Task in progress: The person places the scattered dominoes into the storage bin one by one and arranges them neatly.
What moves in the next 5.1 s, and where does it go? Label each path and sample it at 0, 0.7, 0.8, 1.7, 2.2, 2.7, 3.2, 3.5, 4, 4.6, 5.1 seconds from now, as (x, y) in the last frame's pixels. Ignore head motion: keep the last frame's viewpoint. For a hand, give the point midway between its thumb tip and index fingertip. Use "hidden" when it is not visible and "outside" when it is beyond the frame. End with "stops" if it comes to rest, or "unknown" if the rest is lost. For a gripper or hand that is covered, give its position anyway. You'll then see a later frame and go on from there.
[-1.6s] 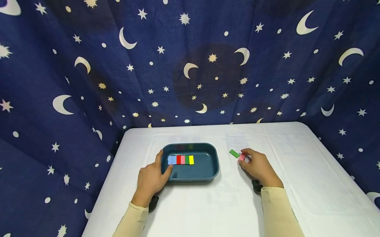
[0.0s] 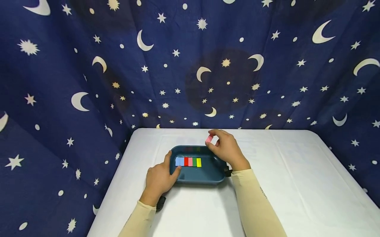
pink domino: (209, 139) (198, 152) (198, 155) (203, 161) stops
right hand: (214, 138) (203, 152) (203, 154) (208, 160) (207, 161) (204, 159) (221, 155) (234, 158) (245, 160) (251, 160) (251, 161)

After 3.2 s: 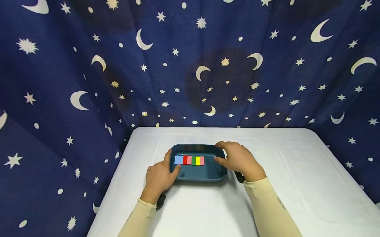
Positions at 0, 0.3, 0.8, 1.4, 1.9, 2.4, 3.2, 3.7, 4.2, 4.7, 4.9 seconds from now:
right hand: (221, 153) (233, 156) (244, 158) (250, 158) (250, 159) (251, 156) (251, 158) (247, 158) (248, 160) stops

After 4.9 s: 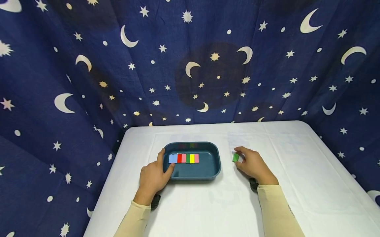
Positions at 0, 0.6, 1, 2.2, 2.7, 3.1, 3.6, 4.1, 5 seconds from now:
green domino: (236, 157) (236, 157) (236, 158) (212, 138) (193, 137) (189, 150) (198, 156) stops
right hand: (243, 156) (243, 155) (242, 154) (219, 132) (199, 136) (195, 149) (203, 155) stops

